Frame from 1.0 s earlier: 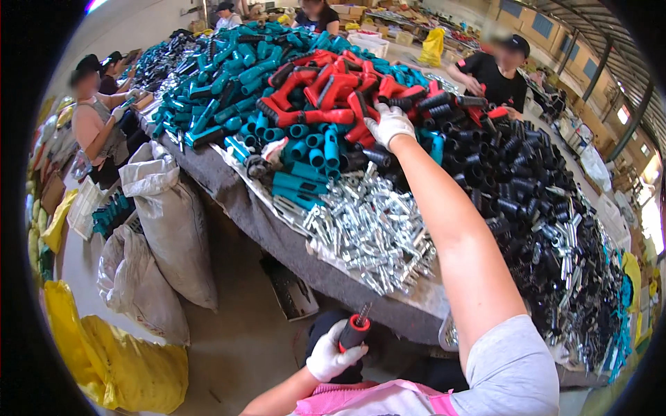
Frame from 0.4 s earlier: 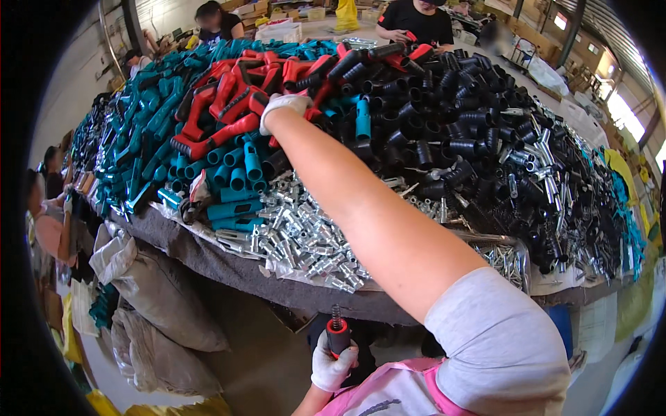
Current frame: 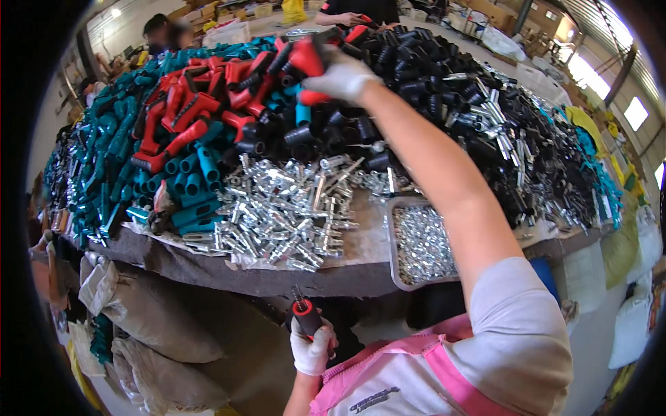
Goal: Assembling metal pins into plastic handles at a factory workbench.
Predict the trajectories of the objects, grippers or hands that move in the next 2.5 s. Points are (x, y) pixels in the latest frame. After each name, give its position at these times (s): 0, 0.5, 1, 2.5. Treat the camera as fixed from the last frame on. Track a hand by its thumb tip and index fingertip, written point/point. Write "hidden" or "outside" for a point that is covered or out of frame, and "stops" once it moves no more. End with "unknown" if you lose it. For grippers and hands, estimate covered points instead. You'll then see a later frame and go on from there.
black and red handle with spring: (307, 317) (388, 285) (403, 340) (394, 349)
red and black pistol-shaped plastic housing: (311, 67) (457, 234) (466, 319) (437, 317)
left hand: (327, 328)/(316, 311) (407, 300)/(394, 285) (418, 359)/(410, 336) (399, 360)/(391, 342)
right hand: (305, 88)/(316, 53) (456, 224)/(454, 195) (463, 336)/(464, 320) (464, 294)/(440, 288)

